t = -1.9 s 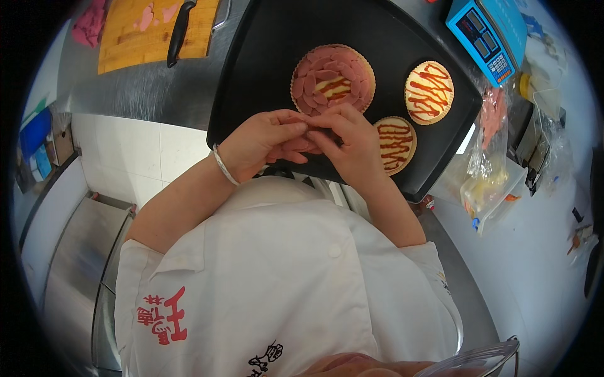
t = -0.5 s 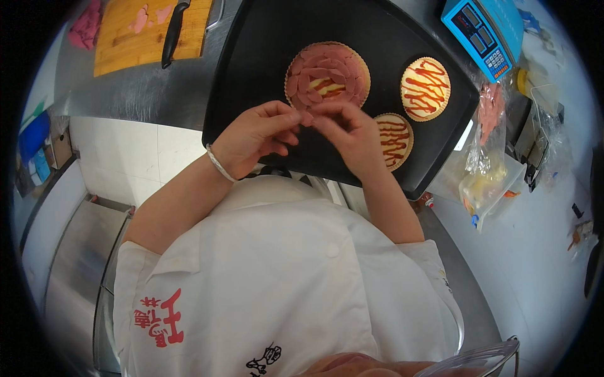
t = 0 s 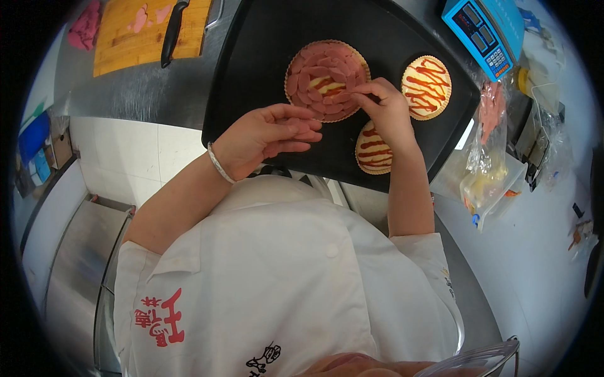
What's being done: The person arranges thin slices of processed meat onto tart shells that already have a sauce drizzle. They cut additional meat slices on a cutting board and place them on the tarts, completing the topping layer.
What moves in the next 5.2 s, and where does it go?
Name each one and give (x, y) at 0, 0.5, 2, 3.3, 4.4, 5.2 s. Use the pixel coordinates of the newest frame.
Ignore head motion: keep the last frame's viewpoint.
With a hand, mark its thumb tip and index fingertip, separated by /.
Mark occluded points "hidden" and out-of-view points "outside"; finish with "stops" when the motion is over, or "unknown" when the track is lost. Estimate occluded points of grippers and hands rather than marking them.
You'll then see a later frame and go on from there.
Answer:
handful of thin meat slices: (294, 126) (296, 127) (308, 125) (304, 120) (306, 123) (290, 122)
left hand: (304, 122)/(311, 115) (304, 121)/(304, 121) (299, 117)/(308, 122) (297, 119)/(303, 119) (298, 122)/(307, 120) (292, 111)/(302, 104)
right hand: (357, 95)/(357, 89) (350, 85)/(353, 76) (337, 94)/(344, 94) (359, 84)/(357, 77) (340, 87)/(338, 79) (340, 91)/(341, 86)

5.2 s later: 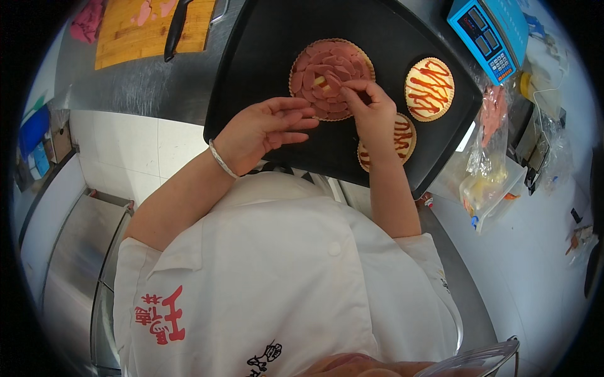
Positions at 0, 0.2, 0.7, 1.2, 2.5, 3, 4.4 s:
tart covered with meat slices: (332, 79) (332, 79) (332, 79) (332, 79) (332, 79) (347, 61) (359, 40)
tart shell with sauce drizzle: (396, 140) (396, 140) (396, 140) (396, 140) (396, 140) (390, 146) (302, 128)
handful of thin meat slices: (294, 120) (298, 121) (298, 123) (274, 109) (260, 107) (284, 110) (249, 116)
left hand: (297, 108)/(307, 102) (302, 113)/(307, 105) (299, 112)/(303, 109) (272, 97)/(281, 96) (260, 94)/(269, 92) (299, 98)/(309, 88) (254, 96)/(268, 88)
right hand: (344, 90)/(345, 85) (332, 85)/(336, 80) (334, 83)/(336, 79) (327, 85)/(325, 76) (297, 108)/(292, 71) (425, 144)/(434, 132) (248, 127)/(251, 119)

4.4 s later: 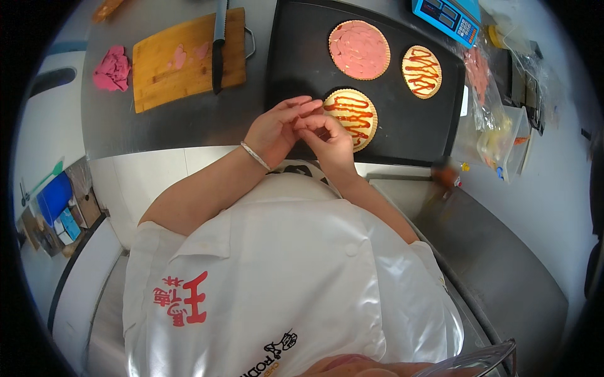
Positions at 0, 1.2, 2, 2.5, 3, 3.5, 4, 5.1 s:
handful of thin meat slices: (300, 123) (308, 125) (310, 126) (310, 129) (317, 128) (375, 107) (362, 100) hidden
small pile of pink meat slices: (181, 57) (181, 57) (181, 57) (181, 57) (181, 57) (181, 57) (181, 57) (193, 51)
left hand: (302, 106)/(308, 100) (308, 118)/(305, 116) (313, 118)/(312, 116) (310, 124)/(311, 121) (317, 132)/(313, 114) (312, 126)/(310, 116) (293, 114)/(294, 109) (206, 56)/(196, 47)
right hand: (301, 132)/(303, 125) (342, 99)/(343, 95) (354, 99)/(354, 99) (354, 92)/(359, 90) (326, 126)/(324, 119) (377, 101)/(375, 99) (367, 96)/(367, 98) (343, 102)/(343, 95)

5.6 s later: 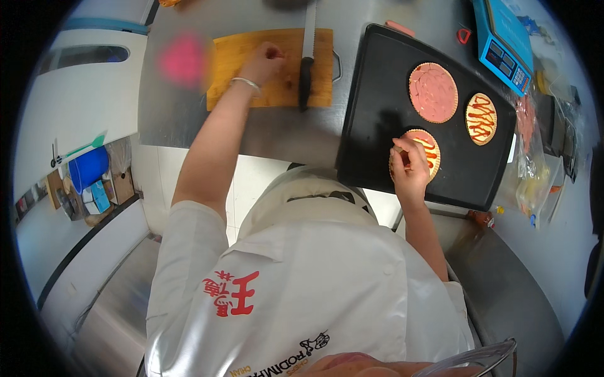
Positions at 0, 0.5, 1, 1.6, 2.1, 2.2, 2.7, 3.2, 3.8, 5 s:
small pile of pink meat slices: (276, 56) (279, 59) (259, 71) (263, 75) (282, 74) (281, 73) (265, 71) (436, 196) (436, 187) (441, 184)
left hand: (279, 61)/(281, 57) (285, 61)/(279, 56) (262, 48)/(265, 48) (270, 76)/(262, 70) (285, 75)/(282, 70) (285, 75)/(284, 69) (277, 72)/(275, 68) (419, 193)/(415, 184) (416, 178)/(416, 172) (423, 178)/(421, 174)
right hand: (396, 150)/(397, 141) (378, 151)/(379, 142) (377, 158)/(378, 150) (370, 160)/(371, 152) (360, 173)/(361, 166) (360, 179)/(362, 173) (378, 192)/(380, 185) (420, 196)/(423, 189) (436, 144)/(436, 140) (442, 161)/(438, 157)

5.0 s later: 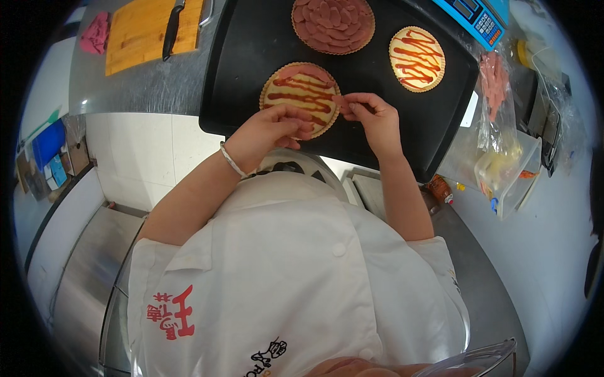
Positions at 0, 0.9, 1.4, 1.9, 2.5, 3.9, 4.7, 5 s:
small pile of pink meat slices: (300, 124) (300, 125) (307, 128) (296, 130) (291, 129) (305, 133) (284, 129) (293, 133)
left hand: (303, 122)/(306, 118) (300, 118)/(306, 115) (302, 130)/(305, 125) (300, 133)/(304, 126) (303, 137)/(298, 129) (304, 136)/(303, 125) (283, 112)/(287, 114) (298, 134)/(293, 141)
right hand: (350, 106)/(344, 101) (340, 100)/(341, 94) (326, 122)/(325, 116) (343, 116)/(340, 111) (324, 124)/(327, 117) (322, 132)/(322, 128) (322, 135)/(327, 132) (306, 142)/(309, 131)

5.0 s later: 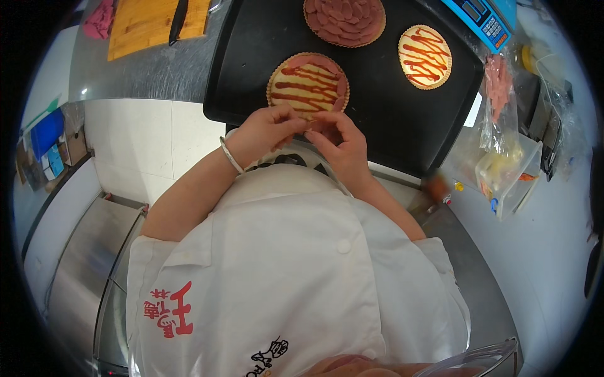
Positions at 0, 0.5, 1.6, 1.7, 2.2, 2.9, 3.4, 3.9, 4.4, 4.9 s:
small pile of pink meat slices: (300, 123) (276, 114) (293, 123) (293, 125) (298, 120) (295, 122) (294, 122) (294, 121) hidden hidden
left hand: (305, 124)/(299, 131) (277, 121)/(288, 101) (286, 127)/(297, 106) (288, 127)/(299, 107) (266, 108)/(268, 92) (256, 91)/(263, 94) (223, 81)/(231, 74) (222, 79)/(231, 84) (124, 117)/(107, 118) (215, 80)/(213, 70)
right hand: (313, 133)/(317, 122) (330, 124)/(332, 119) (310, 129)/(312, 118) (307, 133)/(308, 125) (310, 126)/(314, 122) (306, 126)/(309, 126) (305, 124)/(307, 121) (303, 124)/(311, 124) (374, 104)/(383, 112) (306, 126)/(315, 119)

